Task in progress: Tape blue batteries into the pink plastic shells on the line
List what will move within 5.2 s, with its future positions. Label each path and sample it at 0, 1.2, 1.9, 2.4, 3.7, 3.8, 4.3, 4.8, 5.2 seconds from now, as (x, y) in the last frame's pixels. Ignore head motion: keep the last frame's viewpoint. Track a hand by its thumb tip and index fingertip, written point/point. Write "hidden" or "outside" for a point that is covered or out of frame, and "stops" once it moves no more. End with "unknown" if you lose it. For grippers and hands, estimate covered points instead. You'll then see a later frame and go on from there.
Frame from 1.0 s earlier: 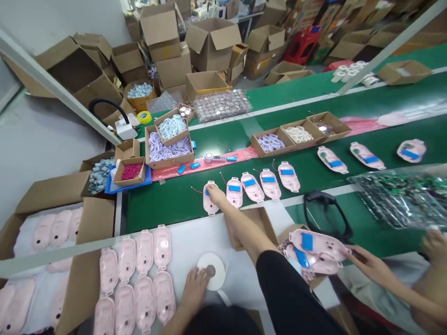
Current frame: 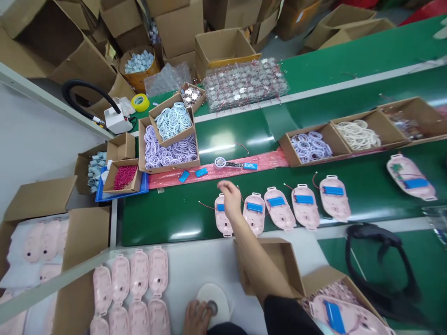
white tape roll: (212, 306) outside outside outside outside outside outside outside outside
left hand: (204, 317)/(212, 310) outside/(205, 334) outside outside outside outside outside unknown
right hand: (221, 186)/(219, 186) outside outside outside outside outside outside outside outside

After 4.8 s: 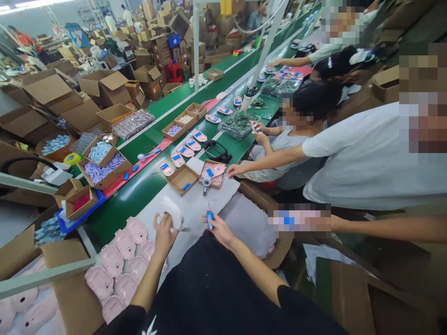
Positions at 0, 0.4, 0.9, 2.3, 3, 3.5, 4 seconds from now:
white tape roll: (188, 219) (193, 223) (198, 223) (170, 217) (167, 221) stops
pink plastic shell: (150, 253) (150, 253) (150, 253) (150, 253) (145, 263) (151, 253) (176, 259)
blue battery with wire: (210, 219) (215, 212) (214, 215) hidden hidden (198, 232) (193, 251)
right hand: (208, 219)/(205, 213) (211, 219)/(211, 205) (208, 222)/(208, 209) unknown

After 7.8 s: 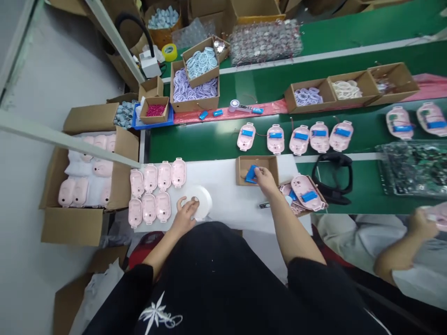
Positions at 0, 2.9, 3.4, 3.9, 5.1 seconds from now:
white tape roll: (195, 202) (189, 187) (190, 200) (163, 218) (165, 210)
blue battery with wire: (251, 172) (233, 140) stops
blue battery with wire: (250, 180) (258, 176) (201, 167) (201, 167) (186, 197)
left hand: (193, 214)/(199, 204) (190, 195)/(187, 186) (182, 213)/(192, 202) (163, 234)/(167, 220) (162, 219)/(174, 211)
right hand: (250, 168)/(249, 170) (235, 179)/(235, 178) (223, 179)/(226, 177) (181, 175)/(179, 168) (183, 197)/(184, 189)

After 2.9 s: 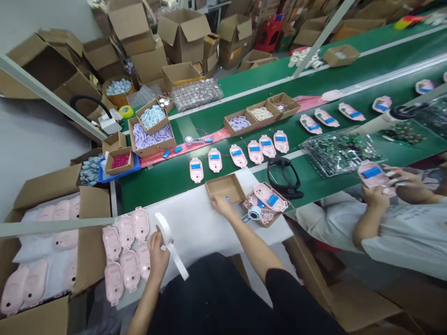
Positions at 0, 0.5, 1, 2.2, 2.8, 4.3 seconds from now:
white tape roll: (164, 231) (171, 244) (149, 276) (150, 263) (157, 263) (129, 296)
pink plastic shell: (141, 223) (141, 223) (141, 223) (141, 223) (141, 223) (152, 224)
blue battery with wire: (227, 198) (175, 204) (175, 204) (166, 241) (169, 249) (149, 224)
left hand: (169, 239)/(164, 229) (165, 263)/(172, 246) (149, 299)/(151, 278) (143, 280)/(154, 264) (151, 276)/(162, 262) (133, 308)/(132, 292)
right hand: (209, 206)/(209, 205) (197, 211)/(200, 208) (159, 217)/(156, 209) (158, 246)/(160, 235) (163, 259)/(161, 248) (152, 222)/(146, 224)

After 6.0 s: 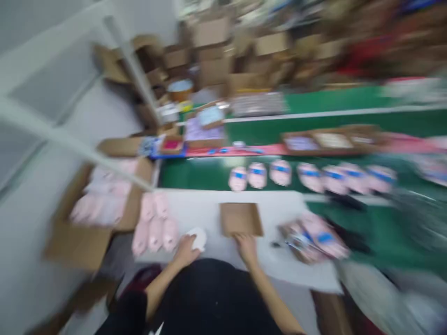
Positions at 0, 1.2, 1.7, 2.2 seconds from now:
white tape roll: (196, 239) (247, 215) (287, 270) (263, 232)
small shallow cardboard box: (241, 220) hidden hidden outside
left hand: (195, 254)/(196, 244) (241, 233)/(246, 223) (277, 286)/(283, 277) (257, 249)/(263, 233)

